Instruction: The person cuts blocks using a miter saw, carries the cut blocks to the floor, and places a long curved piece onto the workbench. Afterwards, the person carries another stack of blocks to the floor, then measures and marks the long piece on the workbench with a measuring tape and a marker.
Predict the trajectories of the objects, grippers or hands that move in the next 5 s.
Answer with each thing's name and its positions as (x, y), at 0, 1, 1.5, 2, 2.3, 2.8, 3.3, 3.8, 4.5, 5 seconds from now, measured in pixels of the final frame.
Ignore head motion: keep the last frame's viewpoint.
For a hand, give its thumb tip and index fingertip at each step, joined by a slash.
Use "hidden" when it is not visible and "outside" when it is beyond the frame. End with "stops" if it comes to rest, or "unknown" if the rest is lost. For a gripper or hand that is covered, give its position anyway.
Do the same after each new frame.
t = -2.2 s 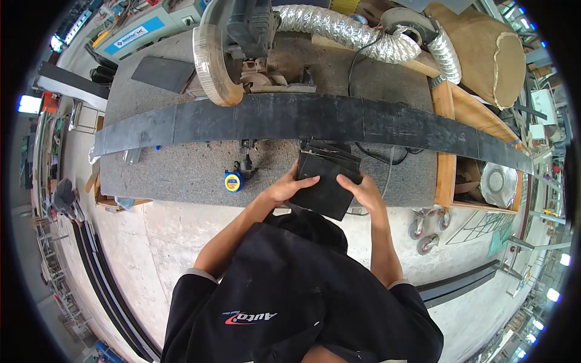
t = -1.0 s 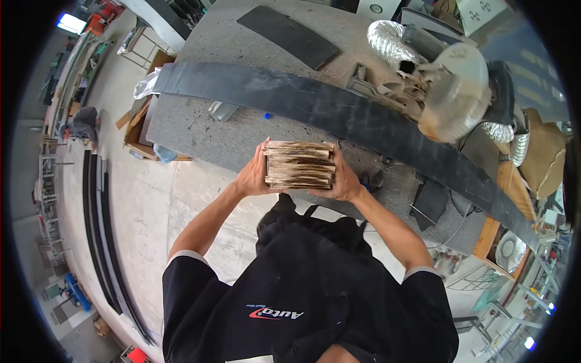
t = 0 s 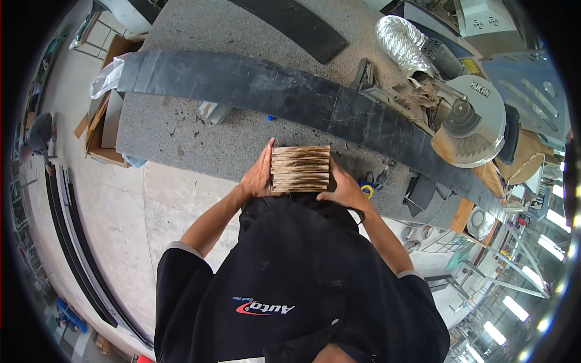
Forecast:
stack of black plywood blocks: (300, 169) (300, 175) (301, 177) (301, 178) (301, 178) (300, 176) (296, 183) (301, 178) (306, 173) (305, 174)
single black plywood block: (422, 191) (422, 191) (422, 191) (425, 189) (430, 199) (358, 153) (283, 155) hidden hidden hidden
small pile of black plywood blocks: (415, 203) (415, 203) (415, 203) (415, 203) (415, 203) (415, 203) (415, 203) (415, 203) (421, 199) (425, 196)
right hand: (318, 195)/(330, 152) (326, 175)/(333, 159) (335, 153)/(337, 147) (412, 189)/(427, 193) (425, 212)/(433, 208) (389, 175)/(390, 165) (284, 154)/(286, 140) (322, 154)/(330, 141) (417, 198)/(423, 204) (413, 205)/(440, 203)

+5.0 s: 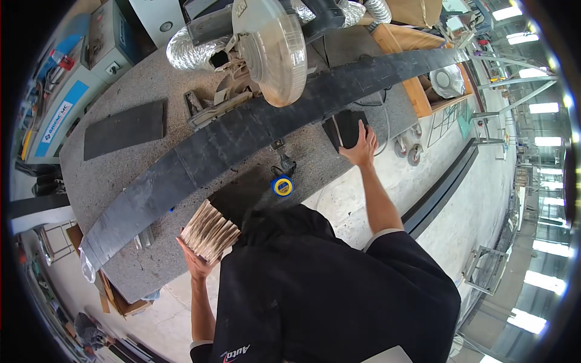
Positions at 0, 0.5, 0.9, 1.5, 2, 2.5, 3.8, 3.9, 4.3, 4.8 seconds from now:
stack of black plywood blocks: (210, 232) (209, 232) (209, 231) (211, 232) (210, 233) (199, 242) (221, 357) outside outside outside
small pile of black plywood blocks: (346, 130) (344, 134) (343, 139) (246, 186) (237, 210) (224, 222) (169, 343) (170, 361) outside outside
left hand: (220, 251)/(178, 239) (217, 252)/(179, 239) (221, 254)/(188, 234) (220, 256)/(175, 239) (216, 259)/(174, 237) (196, 269)/(160, 243) outside outside outside outside
right hand: (342, 149)/(365, 121) (342, 134)/(365, 121) (345, 138)/(363, 129) (246, 199)/(258, 171) (227, 222)/(239, 202) (212, 233)/(225, 213) (172, 350)/(167, 341) outside/(167, 360) outside outside

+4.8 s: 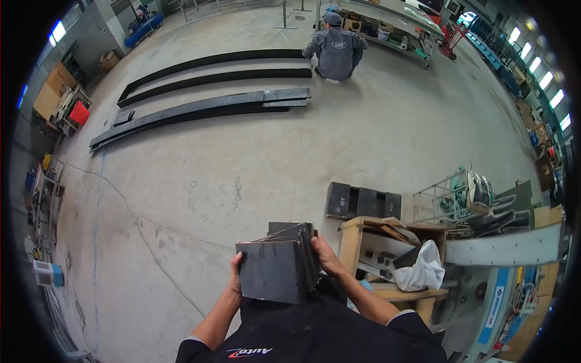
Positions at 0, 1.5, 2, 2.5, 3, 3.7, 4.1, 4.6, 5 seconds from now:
stack of black plywood blocks: (277, 267) (314, 94) (318, 118) stops
left hand: (239, 253)/(260, 248) (309, 75)/(309, 85) (308, 101)/(303, 107) (287, 95)/(280, 102) (282, 67)/(281, 73) (248, 87)/(245, 92) (239, 82)/(239, 87) (194, 95)/(193, 101) (228, 77)/(228, 82)
right hand: (312, 237)/(307, 232) (329, 86)/(322, 94) (333, 116)/(329, 125) (319, 109)/(311, 117) (314, 71)/(315, 79) (287, 149)/(284, 156) (294, 96)/(295, 103) (238, 84)/(242, 89) (244, 78)/(247, 84)

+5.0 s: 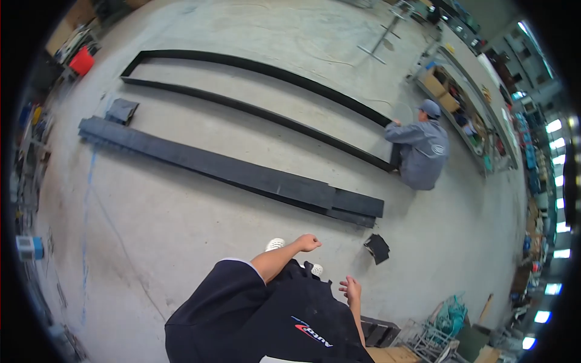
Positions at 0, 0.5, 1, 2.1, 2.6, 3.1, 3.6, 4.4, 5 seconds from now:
left hand: (320, 243)/(315, 243) (287, 236)/(280, 236) (299, 243)/(295, 244) (305, 310)/(301, 306) (302, 360)/(301, 353) outside outside outside outside
right hand: (348, 276)/(345, 278) (339, 296)/(336, 297) (328, 293)/(326, 295) outside/(262, 362) outside outside outside outside outside

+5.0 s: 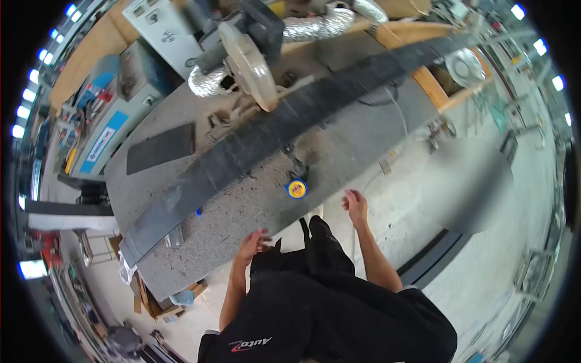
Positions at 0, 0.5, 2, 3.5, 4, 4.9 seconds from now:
left hand: (257, 230)/(265, 233) (213, 187)/(223, 192) (212, 185)/(226, 193) (101, 322)/(99, 322) (85, 336)/(108, 340) (97, 304)/(102, 284)
right hand: (349, 193)/(344, 196) (287, 159)/(297, 153) (290, 161)/(303, 162) stops

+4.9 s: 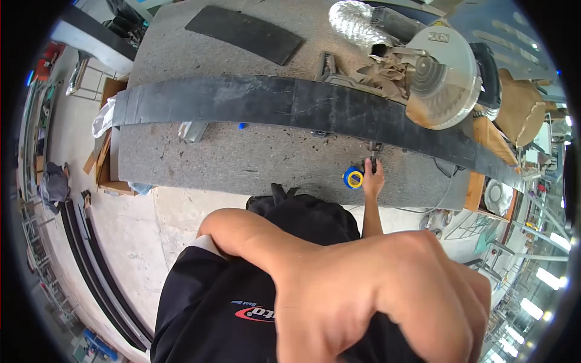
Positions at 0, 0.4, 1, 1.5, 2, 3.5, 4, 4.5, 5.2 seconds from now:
blue and yellow tape measure: (354, 179) (354, 179) (354, 179) (354, 179) (354, 179) (354, 178) (353, 174) (350, 174) (323, 160)
blue and white marker: (242, 125) (242, 125) (242, 125) (242, 125) (242, 125) (242, 125) (242, 127) (258, 153) (362, 175)
blue marker cap: hidden hidden hidden hidden hidden hidden hidden (237, 153) (316, 178)
left hand: outside outside (355, 162)/(357, 129) (349, 137)/(356, 108) (350, 136)/(358, 108) (244, 128)/(242, 129) (246, 128)/(238, 124) (238, 152)/(238, 155) (302, 162)/(302, 185)
right hand: (367, 161)/(374, 160) (368, 160)/(376, 159) (369, 161)/(376, 160) (369, 160)/(376, 160) (372, 159)/(379, 160) (352, 180)/(366, 175) (344, 178)/(368, 160) (342, 181)/(358, 167) (368, 158)/(359, 170)

